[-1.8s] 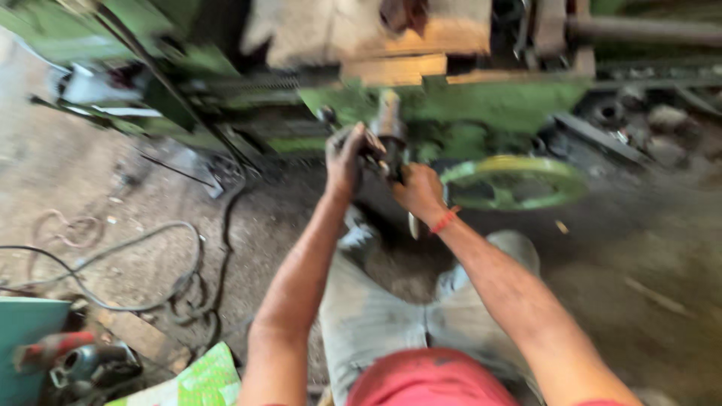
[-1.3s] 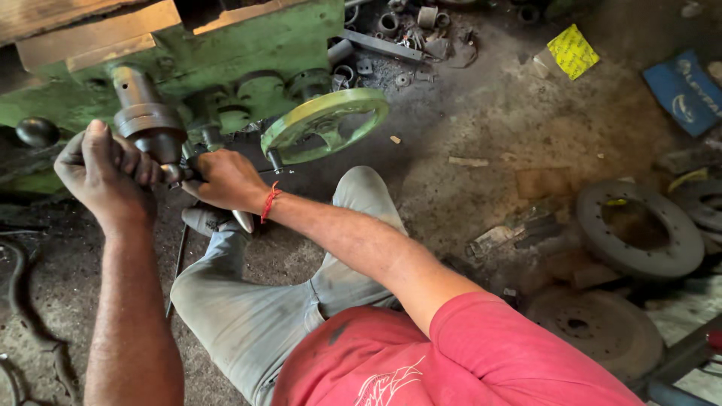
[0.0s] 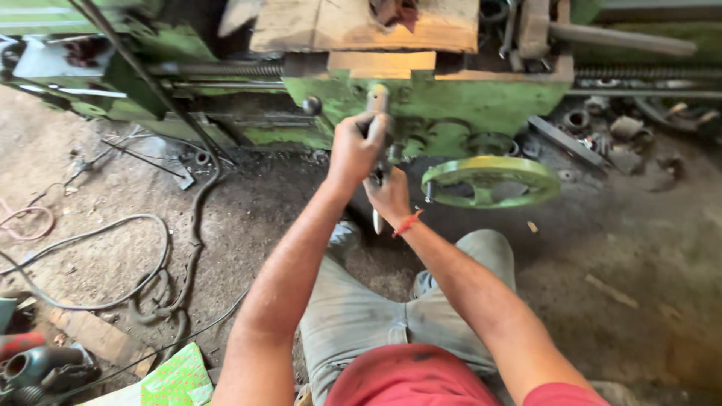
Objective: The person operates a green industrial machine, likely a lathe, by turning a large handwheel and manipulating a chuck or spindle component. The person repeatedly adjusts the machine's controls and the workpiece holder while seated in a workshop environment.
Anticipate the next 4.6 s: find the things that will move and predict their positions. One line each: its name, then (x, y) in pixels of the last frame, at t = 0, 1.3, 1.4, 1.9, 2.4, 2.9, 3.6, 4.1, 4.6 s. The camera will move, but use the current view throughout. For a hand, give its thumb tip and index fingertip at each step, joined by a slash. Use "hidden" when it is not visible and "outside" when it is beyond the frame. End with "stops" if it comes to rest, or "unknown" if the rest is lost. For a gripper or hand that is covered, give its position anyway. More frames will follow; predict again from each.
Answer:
left hand: (384, 117)/(384, 128) (369, 161)/(389, 162) (373, 163)/(390, 161) (378, 164)/(387, 170) (379, 163)/(380, 162) (378, 164)/(375, 169) (388, 166)/(381, 173) stops
right hand: (364, 174)/(370, 170) (355, 149)/(393, 168) (351, 155)/(387, 160) (365, 154)/(391, 164) (372, 154)/(385, 169) (371, 149)/(384, 167) (383, 148)/(390, 168) (376, 149)/(384, 165) (383, 149)/(395, 165)

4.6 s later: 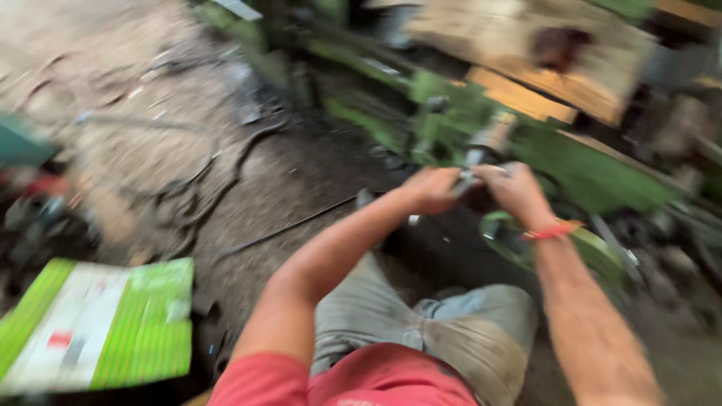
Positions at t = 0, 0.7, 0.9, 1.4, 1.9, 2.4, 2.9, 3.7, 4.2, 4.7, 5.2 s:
metal cross-slide crank handle: (467, 180) (460, 179) (460, 177) (472, 179) (465, 180) (462, 177) (452, 181) (453, 181) (453, 180) (453, 180) (446, 173)
left hand: (475, 186)/(464, 186) (467, 185)/(444, 179) (469, 183)/(445, 179) (476, 186)/(450, 179) (473, 186)/(447, 177) (462, 187)/(453, 173) (453, 184)/(439, 179) (457, 185)/(434, 179) (455, 187)/(431, 179) (451, 188)/(429, 179) (445, 161)/(436, 169)
right hand: (480, 169)/(482, 188) (473, 171)/(464, 185) (473, 168)/(463, 183) (486, 172)/(475, 186) (481, 177)/(469, 192) (480, 183)/(495, 190) (460, 185)/(475, 187) (467, 191)/(470, 190) (463, 189)/(467, 188) stops

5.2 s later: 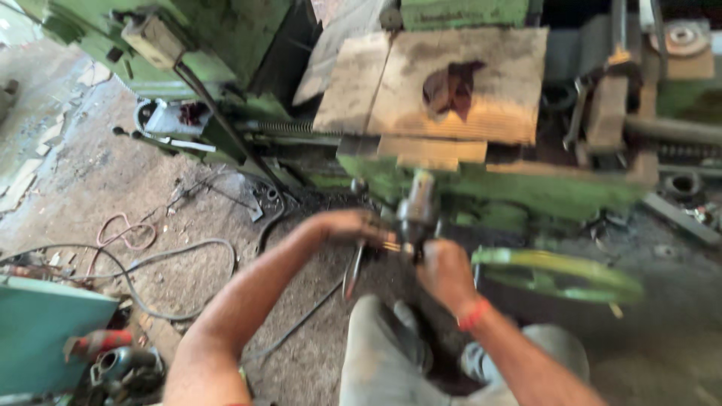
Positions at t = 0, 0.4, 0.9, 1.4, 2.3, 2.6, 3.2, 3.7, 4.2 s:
metal cross-slide crank handle: (400, 248) (399, 277) (395, 289) (395, 292) (397, 298) (401, 302) (399, 269) (391, 284) (401, 291)
large green handwheel: (555, 276) (555, 276) (555, 276) (555, 276) (555, 276) (555, 276) (555, 276) (533, 275) (539, 278)
left hand: (392, 240)/(393, 243) (404, 234)/(412, 263) (413, 248)/(416, 260) (414, 268)/(412, 271) (412, 283)/(410, 286) (415, 292)/(410, 291) (429, 258)/(414, 255) (416, 266)/(405, 265) (419, 271)/(412, 271)
right hand: (417, 258)/(426, 260) (420, 289)/(425, 272) (422, 305)/(431, 297) (422, 303)/(420, 287) (406, 291)/(403, 283) (398, 287)/(401, 286) (490, 292)/(491, 289) (575, 302)/(570, 305) (595, 297)/(588, 305)

